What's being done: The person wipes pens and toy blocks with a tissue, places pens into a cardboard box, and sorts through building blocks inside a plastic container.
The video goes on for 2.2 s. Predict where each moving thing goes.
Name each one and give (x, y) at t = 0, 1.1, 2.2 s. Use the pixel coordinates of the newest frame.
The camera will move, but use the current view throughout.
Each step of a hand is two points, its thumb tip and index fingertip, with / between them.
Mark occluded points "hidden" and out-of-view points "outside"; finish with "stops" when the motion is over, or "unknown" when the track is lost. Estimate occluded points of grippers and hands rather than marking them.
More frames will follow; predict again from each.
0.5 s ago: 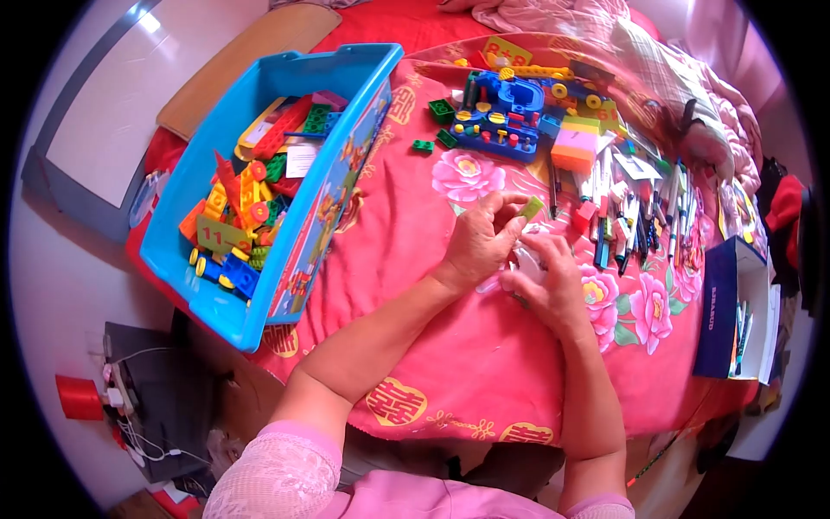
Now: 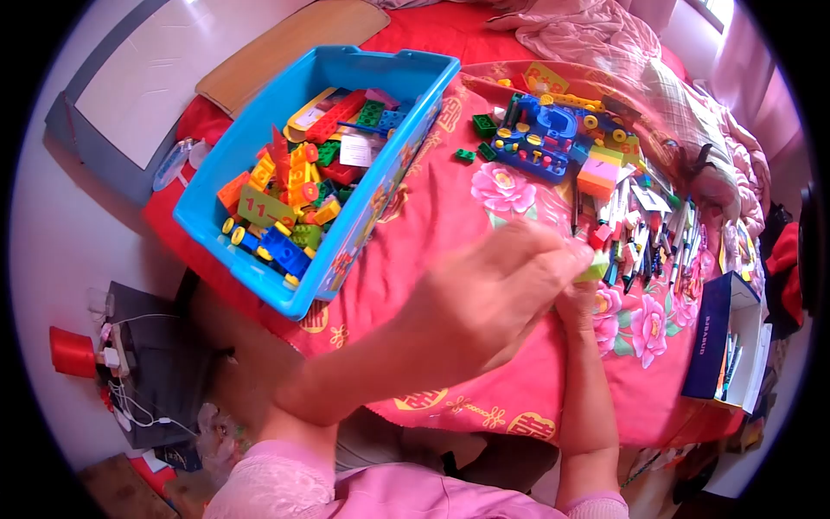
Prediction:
left hand: (544, 267)/(571, 244) (602, 282)/(598, 287) (518, 125)/(499, 113)

